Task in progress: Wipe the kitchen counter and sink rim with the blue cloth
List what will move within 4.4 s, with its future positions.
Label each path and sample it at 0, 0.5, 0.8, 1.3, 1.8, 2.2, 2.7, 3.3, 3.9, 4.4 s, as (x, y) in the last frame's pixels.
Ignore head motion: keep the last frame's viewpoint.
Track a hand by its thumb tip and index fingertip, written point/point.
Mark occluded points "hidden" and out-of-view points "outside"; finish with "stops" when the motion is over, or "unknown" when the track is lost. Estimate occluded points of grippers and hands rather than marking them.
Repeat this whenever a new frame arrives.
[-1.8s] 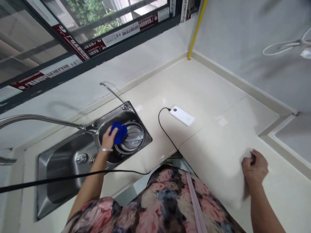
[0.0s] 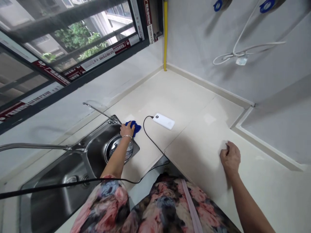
blue cloth: (133, 127) (139, 117) (142, 119) (141, 124) (140, 124) (145, 119) (133, 106) (143, 121) (140, 137) (140, 156)
left hand: (134, 125)/(131, 122) (140, 117)/(139, 112) (142, 119)/(144, 115) (141, 123)/(144, 120) (140, 124)/(144, 120) (146, 119)/(149, 116) (134, 102)/(134, 100) (142, 121)/(146, 118) (138, 139)/(144, 135) (136, 158)/(143, 154)

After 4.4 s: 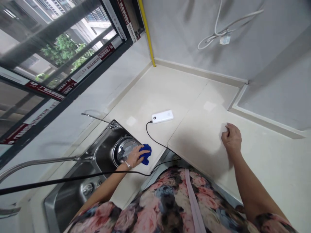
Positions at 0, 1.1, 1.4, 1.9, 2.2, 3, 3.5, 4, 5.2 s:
blue cloth: (145, 153) (137, 133) (131, 121) (131, 112) (134, 107) (184, 107) (183, 106) (181, 105) hidden
left hand: (142, 156)/(147, 152) (136, 131)/(134, 127) (131, 119)/(128, 115) (132, 110)/(129, 107) (136, 104)/(133, 102) (182, 106)/(182, 98) (149, 104)/(150, 101) (143, 116)/(137, 114) (144, 115)/(137, 112)
right hand: (225, 132)/(224, 126) (227, 133)/(225, 125) (227, 133)/(226, 125) (226, 132)/(224, 126) (224, 131)/(223, 125) (226, 131)/(224, 124) (222, 130)/(222, 123) (182, 114)/(183, 107) unknown

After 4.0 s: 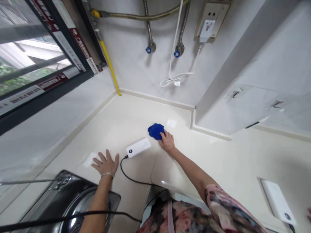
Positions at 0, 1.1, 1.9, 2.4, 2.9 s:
blue cloth: (156, 131) hidden (182, 150) (178, 129) (178, 116)

